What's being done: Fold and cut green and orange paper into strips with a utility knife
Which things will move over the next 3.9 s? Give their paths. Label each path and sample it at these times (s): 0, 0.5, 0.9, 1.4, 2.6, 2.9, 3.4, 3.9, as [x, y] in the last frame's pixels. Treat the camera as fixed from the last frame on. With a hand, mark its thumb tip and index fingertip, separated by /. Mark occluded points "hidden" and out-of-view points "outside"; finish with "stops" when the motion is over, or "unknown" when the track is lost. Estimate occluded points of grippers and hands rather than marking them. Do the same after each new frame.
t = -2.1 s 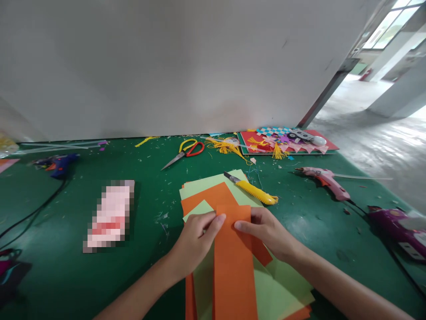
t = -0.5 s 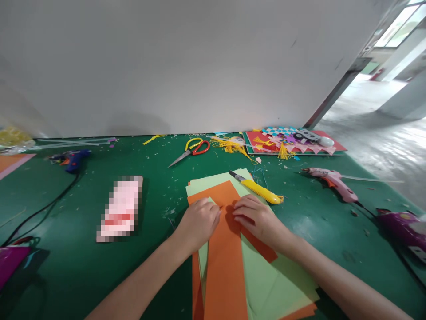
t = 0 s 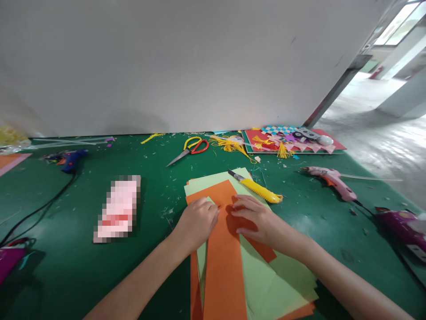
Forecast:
folded orange paper strip: [224, 260] [221, 258] [221, 258] [221, 258] [226, 253] [230, 248] [232, 239] [235, 232]
left hand: [218, 211]/[214, 219] [218, 211]/[213, 219] [219, 211]/[214, 219] [218, 210]/[213, 220] [218, 203]/[210, 218] [227, 208]/[212, 221] [228, 213]/[214, 226] [234, 218]/[218, 232]
right hand: [239, 227]/[229, 217] [238, 226]/[231, 215] [241, 215]/[238, 219] [239, 222]/[235, 210] [240, 207]/[237, 208] [244, 202]/[248, 216] [241, 211]/[238, 220] [239, 216]/[242, 226]

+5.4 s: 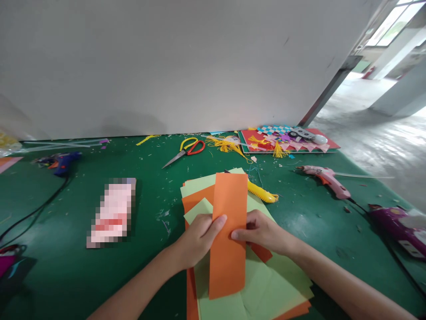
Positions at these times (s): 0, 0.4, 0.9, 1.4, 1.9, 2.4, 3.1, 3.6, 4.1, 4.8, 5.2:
folded orange paper strip: [229, 231] [234, 219] [226, 215] [223, 213] [223, 214] [223, 214] [219, 198] [230, 203] [225, 193] [254, 172] [252, 185]
left hand: [225, 216]/[210, 233] [225, 214]/[210, 228] [216, 209]/[210, 220] [216, 211]/[208, 219] [216, 211]/[207, 220] [215, 211]/[208, 220] [210, 199]/[200, 215] [224, 216]/[207, 231] [223, 216]/[210, 233] [227, 228]/[222, 234] [225, 223]/[221, 237]
right hand: [231, 235]/[230, 243] [234, 222]/[235, 231] [244, 201]/[246, 180] [235, 208]/[229, 205] [236, 226]/[230, 207] [241, 269]/[229, 207] [238, 220]/[239, 197] [242, 218]/[247, 229] [239, 219]/[253, 236] [243, 210]/[258, 229] [231, 230]/[231, 230]

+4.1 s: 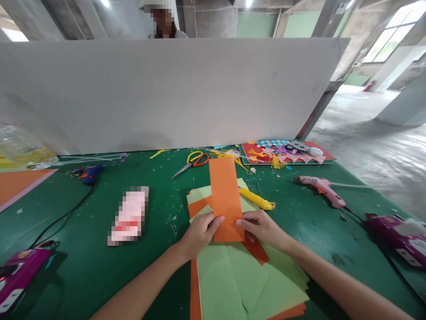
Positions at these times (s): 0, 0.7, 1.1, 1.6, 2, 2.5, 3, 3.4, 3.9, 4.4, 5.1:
folded orange paper strip: [226, 198] [249, 180] [248, 191] [253, 196] [246, 197] [235, 193] [241, 187] [226, 242] [215, 255] stops
orange paper sheet: [253, 246] [253, 246] [253, 246] [253, 246] [253, 246] [253, 246] [253, 246] [253, 246] [253, 246] [253, 246] [232, 211]
left hand: [224, 217]/[213, 231] [227, 227]/[223, 234] [225, 224]/[222, 237] [228, 229]/[231, 235] [231, 233]/[236, 232] [217, 225]/[218, 220] [207, 207]/[221, 220] [209, 203]/[219, 202] [229, 236]/[235, 221] [229, 235]/[235, 221] [228, 231]/[232, 215]
right hand: [236, 220]/[249, 236] [239, 211]/[253, 228] [230, 230]/[231, 231] [236, 234]/[232, 230] [236, 231]/[236, 230] [268, 191]/[274, 195] [283, 184]/[285, 182] [253, 212]/[254, 211] [239, 214]/[234, 213] [245, 203]/[240, 202] [240, 213]/[233, 215]

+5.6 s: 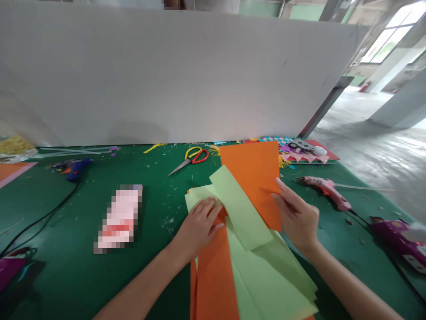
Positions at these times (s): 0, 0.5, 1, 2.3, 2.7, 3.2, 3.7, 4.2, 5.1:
orange paper sheet: [253, 180] [284, 172] [231, 218] [217, 244] [221, 248] [224, 246] stops
green paper strip: [240, 208] [214, 187] stops
left hand: [223, 224]/[223, 207] [222, 223]/[223, 211] [199, 199]/[210, 190] [226, 219]/[239, 220] [228, 226]/[239, 221] [218, 210]/[235, 216] [225, 215]/[232, 214] [225, 215]/[232, 214] [225, 215]/[229, 211]
right hand: [275, 196]/[277, 181] [307, 182]/[299, 189] [255, 203]/[250, 213] [238, 253]/[232, 207] [237, 305]/[220, 251] [232, 253]/[225, 214] [229, 252]/[223, 216] stops

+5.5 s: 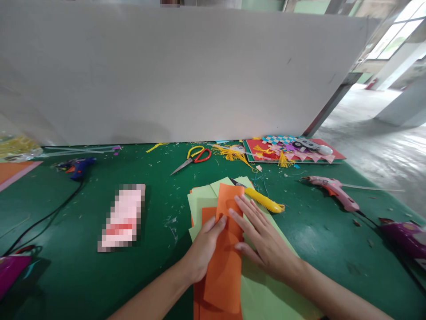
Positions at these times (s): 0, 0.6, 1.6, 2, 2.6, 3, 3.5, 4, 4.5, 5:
orange paper sheet: [226, 244] [232, 250] [243, 246] [242, 244] [222, 214] [222, 215] [222, 213] [221, 211] [222, 208] [219, 207]
left hand: [227, 214]/[232, 212] [236, 223]/[246, 222] [251, 242]/[259, 247] [250, 244]/[259, 250] [226, 212]/[235, 213] [225, 211]/[237, 213] [226, 212]/[238, 214] [229, 214]/[238, 213] [230, 217]/[240, 215] [228, 214]/[235, 209]
right hand: [234, 245]/[230, 212] [243, 223]/[238, 228] [250, 219]/[245, 224] [250, 219]/[244, 221] [236, 245]/[253, 262] [235, 246]/[250, 265] [233, 245]/[245, 266] [233, 243]/[244, 264] [234, 241]/[245, 265] [235, 250]/[244, 275]

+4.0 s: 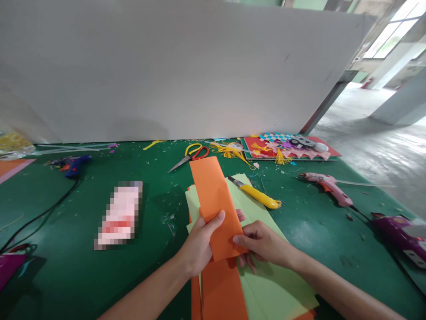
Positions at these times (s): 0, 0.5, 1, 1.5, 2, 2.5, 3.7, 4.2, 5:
orange paper sheet: [218, 207] [219, 204] [216, 203] [224, 206] [229, 210] [235, 200] [245, 216] [238, 239] [221, 220]
left hand: [226, 210]/[235, 209] [227, 213]/[237, 210] [225, 210]/[232, 205] [231, 216]/[239, 212] [235, 221]/[242, 216] [240, 225]/[246, 220] [250, 248]/[254, 250] [235, 230]/[247, 223] [223, 210]/[224, 205]
right hand: [230, 238]/[241, 258] [231, 236]/[242, 259] [231, 245]/[240, 269] [235, 237]/[248, 256] [236, 237]/[249, 256] [239, 226]/[250, 247] [258, 199]/[260, 206] [251, 207]/[252, 215] [261, 199]/[244, 193]

